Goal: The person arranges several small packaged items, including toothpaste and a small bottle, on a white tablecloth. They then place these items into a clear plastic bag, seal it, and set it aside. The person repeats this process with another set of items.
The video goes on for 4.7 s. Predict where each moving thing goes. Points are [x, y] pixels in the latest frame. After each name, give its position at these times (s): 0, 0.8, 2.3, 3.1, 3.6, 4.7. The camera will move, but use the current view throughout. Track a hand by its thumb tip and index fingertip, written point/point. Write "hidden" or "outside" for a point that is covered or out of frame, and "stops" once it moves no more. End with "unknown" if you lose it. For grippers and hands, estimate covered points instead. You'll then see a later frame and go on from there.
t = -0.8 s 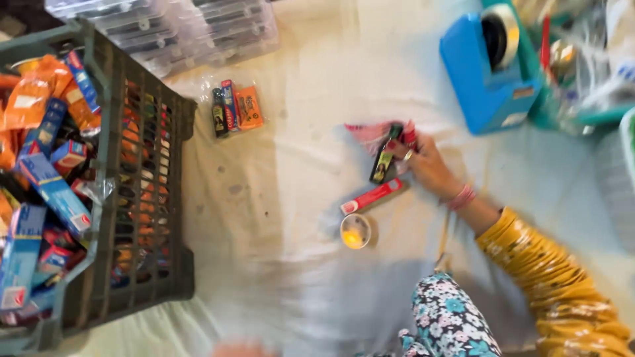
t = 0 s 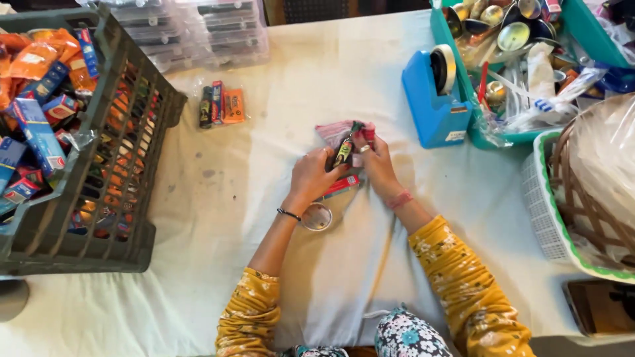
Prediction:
small dark bottle with green cap: [344, 150] [345, 161] [323, 158] [330, 176] [313, 169] [322, 171]
pink cloth rag: [338, 133] [343, 134] [356, 149] [339, 156] [327, 155] [330, 155]
left hand: [347, 167]/[333, 162] [350, 174]/[336, 162] [344, 181]/[301, 125] [344, 194]/[318, 135] [334, 183]/[302, 132] [335, 187]/[303, 132]
right hand: [358, 135]/[351, 135] [363, 127]/[351, 134] [362, 136]/[353, 132] [336, 150]/[334, 142] [331, 159]/[323, 147] [335, 149]/[324, 144]

